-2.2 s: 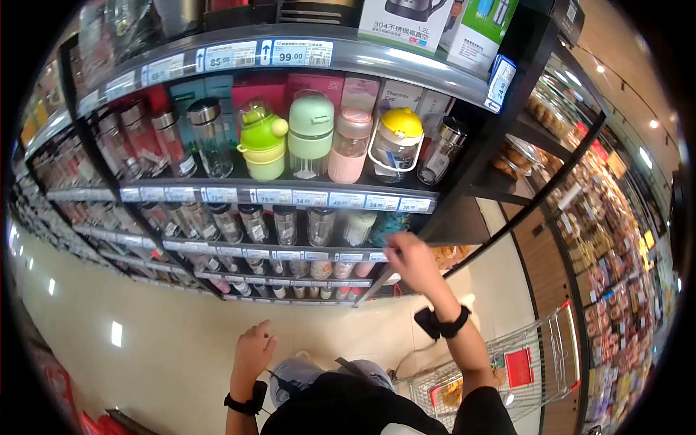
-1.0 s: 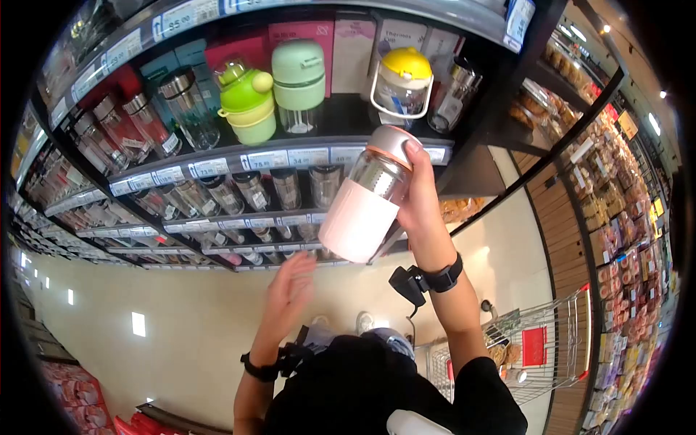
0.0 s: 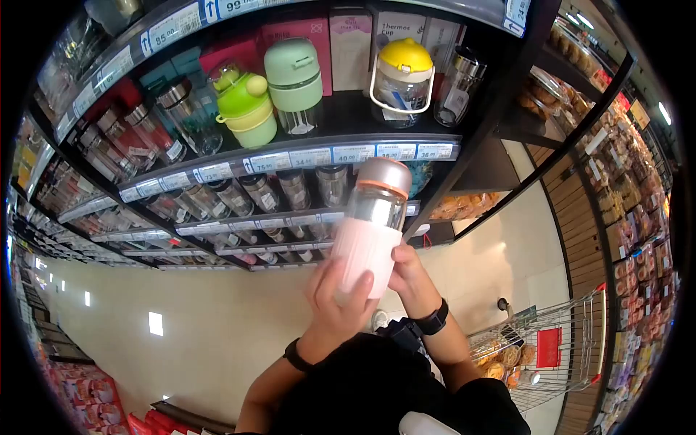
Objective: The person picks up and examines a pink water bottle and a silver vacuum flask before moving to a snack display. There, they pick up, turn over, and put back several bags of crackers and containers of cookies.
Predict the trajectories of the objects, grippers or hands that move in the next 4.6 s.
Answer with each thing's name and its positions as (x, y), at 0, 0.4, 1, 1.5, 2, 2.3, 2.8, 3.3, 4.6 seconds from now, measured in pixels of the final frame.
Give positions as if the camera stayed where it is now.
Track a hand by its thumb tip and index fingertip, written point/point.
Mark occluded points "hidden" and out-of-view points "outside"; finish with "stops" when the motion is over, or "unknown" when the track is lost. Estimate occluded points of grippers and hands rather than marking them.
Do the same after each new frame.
pink water bottle: (372, 228) (376, 246) (385, 248) (375, 227) (371, 225) (356, 169) (342, 97) (338, 89) (355, 72)
left hand: (371, 286)/(365, 273) (383, 314)/(402, 315) (387, 316)/(398, 303) (381, 286)/(347, 231) (366, 284)/(340, 226) (338, 261)/(308, 218) (264, 288)/(262, 270) (259, 288)/(260, 275) (191, 174)/(169, 153)
right hand: (390, 253)/(350, 220) (424, 259)/(336, 234) (422, 258)/(350, 232) (359, 266)/(389, 206) (370, 219)/(391, 162) (346, 167)/(370, 106) (324, 96)/(364, 61) (324, 79)/(347, 48) (338, 82)/(363, 63)

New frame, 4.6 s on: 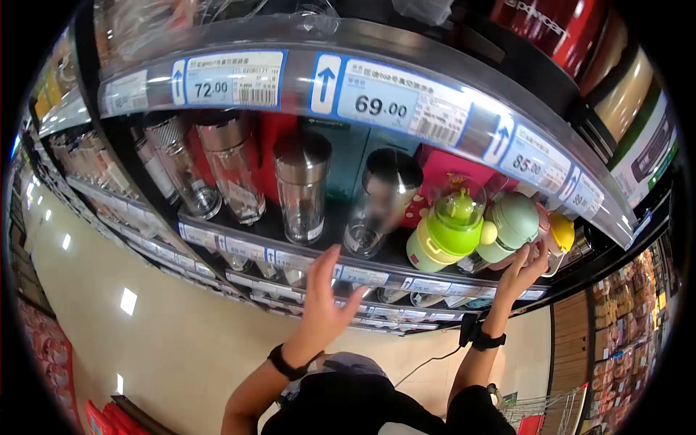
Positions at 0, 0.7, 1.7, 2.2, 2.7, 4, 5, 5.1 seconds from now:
clear flask with silver lid: (380, 203) (379, 261) (384, 261) (394, 244) (389, 210) hidden hidden hidden
left hand: (358, 288)/(335, 250) (369, 266)/(360, 213) (374, 263)/(367, 222) (375, 258)/(370, 211) (385, 251)/(369, 200) (467, 395)/(473, 383) unknown
right hand: (525, 246)/(547, 240) (516, 292)/(535, 288) (346, 297)/(433, 274) (362, 268)/(438, 252) (371, 227)/(431, 201) outside unknown

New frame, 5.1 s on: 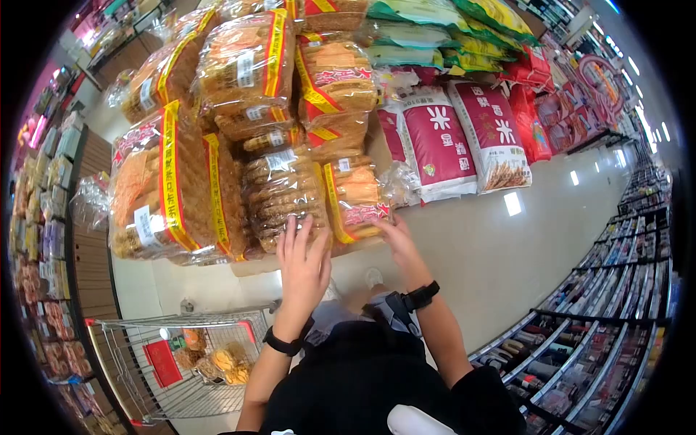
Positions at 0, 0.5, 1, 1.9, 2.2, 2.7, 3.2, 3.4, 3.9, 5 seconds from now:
bag of crackers with yellow stripe: (357, 198) (399, 223) (430, 245) (438, 251) (435, 252) (416, 258) (402, 219) (376, 205) (359, 200) (334, 216)
left hand: (323, 254)/(324, 230) (361, 250)/(344, 211) (412, 266)/(374, 203) (421, 288)/(379, 206) (419, 287)/(376, 207) (398, 269)/(369, 216) (332, 248)/(316, 211) (318, 249)/(307, 208) (311, 244)/(305, 215) (162, 259)/(116, 249)
right hand: (373, 217)/(382, 212) (433, 230)/(433, 207) (469, 228)/(450, 202) (476, 224)/(458, 201) (473, 223)/(456, 201) (449, 251)/(439, 224) (430, 231)/(426, 214) (403, 219)/(408, 207) (382, 214)/(387, 211) (190, 280)/(174, 181)

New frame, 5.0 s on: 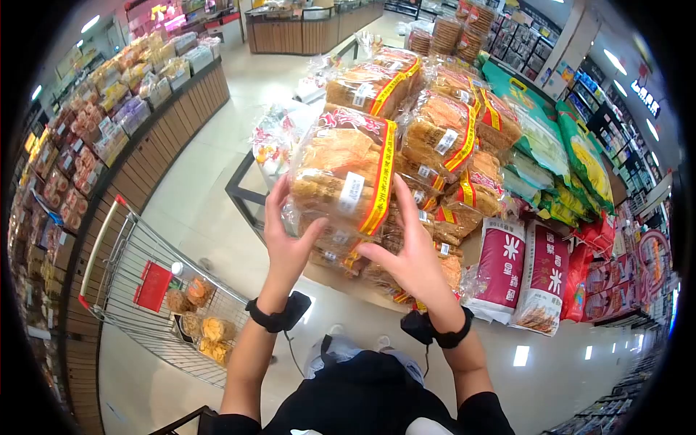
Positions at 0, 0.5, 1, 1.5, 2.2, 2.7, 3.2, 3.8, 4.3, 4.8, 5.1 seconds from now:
bag of crackers with yellow stripe: (341, 172) (346, 168) (349, 171) (348, 174) (340, 184) (367, 209) (465, 230) (460, 238) (458, 235) hidden hidden
bag of crackers with yellow stripe: (341, 236) (341, 236) (341, 236) (341, 236) hidden hidden (335, 206) (340, 205) (338, 208) (345, 222) (397, 236)
left hand: (325, 218)/(282, 177) (316, 201)/(290, 161) (324, 190)/(303, 157) (316, 200)/(299, 163) (300, 214)/(285, 174) (336, 265)/(304, 208) (317, 229)/(286, 216) (319, 210)/(300, 206) (315, 212)/(300, 203) (363, 252)/(349, 222) (421, 278)/(434, 255)
right hand: (361, 248)/(399, 179) (354, 225)/(379, 184) (353, 231)/(381, 198) (350, 237)/(374, 207) (357, 249)/(386, 204) (398, 223)/(400, 197) (502, 238)/(482, 213) (496, 240)/(475, 218) (491, 239)/(469, 219) unknown

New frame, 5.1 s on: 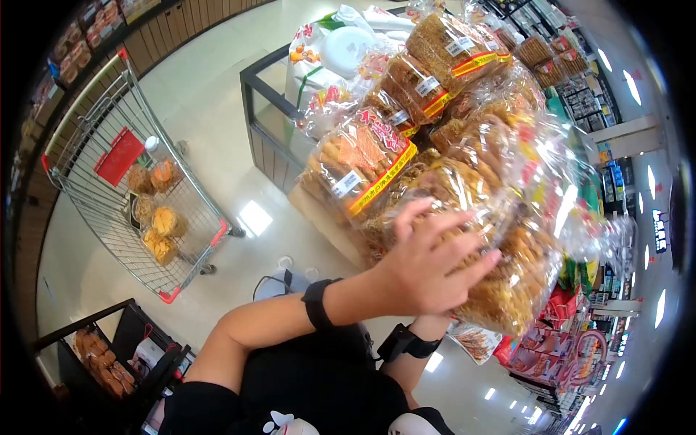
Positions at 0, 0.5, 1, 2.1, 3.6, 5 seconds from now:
bag of crackers with yellow stripe: hidden hidden (444, 161) (397, 98) (420, 111) (420, 111)
bag of crackers with yellow stripe: (448, 212) (444, 201) (367, 167) (386, 168) stops
bag of crackers with yellow stripe: (401, 222) (401, 222) (401, 222) (401, 222) (401, 222) (420, 219)
left hand: (457, 274)/(493, 259) (438, 253)/(466, 226) (358, 126)/(368, 104) (341, 128)/(315, 83) (378, 260)/(386, 228) (392, 241)/(387, 208)

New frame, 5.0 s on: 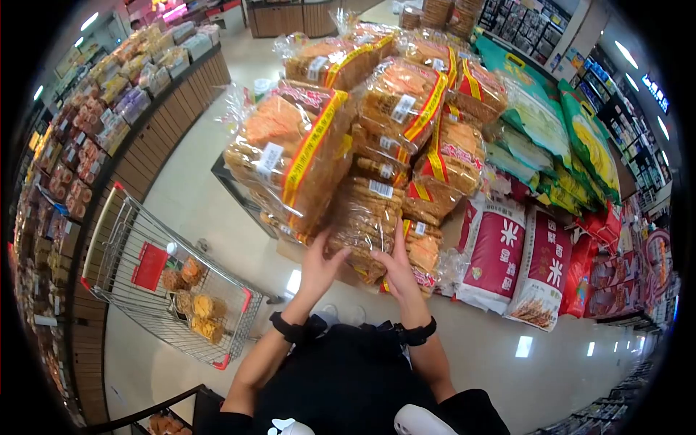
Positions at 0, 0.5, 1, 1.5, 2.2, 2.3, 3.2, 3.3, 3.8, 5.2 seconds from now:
bag of crackers with yellow stripe: (362, 223) (372, 248) (370, 249) (379, 245) (429, 232) (434, 233) (409, 258) (407, 261) (406, 269) (412, 293)
left hand: (346, 251)/(332, 227) (337, 251)/(335, 226) (332, 281)/(321, 265) (357, 285)/(345, 257) (399, 270)/(400, 230) (400, 262)/(391, 222) (378, 234)/(370, 223) (379, 238)/(368, 226) (384, 250)/(365, 236) unknown
right hand: (371, 253)/(398, 217) (382, 306)/(400, 264) (408, 260)/(426, 238) (403, 259)/(424, 227) (462, 245)/(460, 227) (475, 247)/(467, 230) (460, 256)/(444, 244) (459, 257)/(442, 247) (459, 263)/(439, 253) (458, 292)/(440, 284)

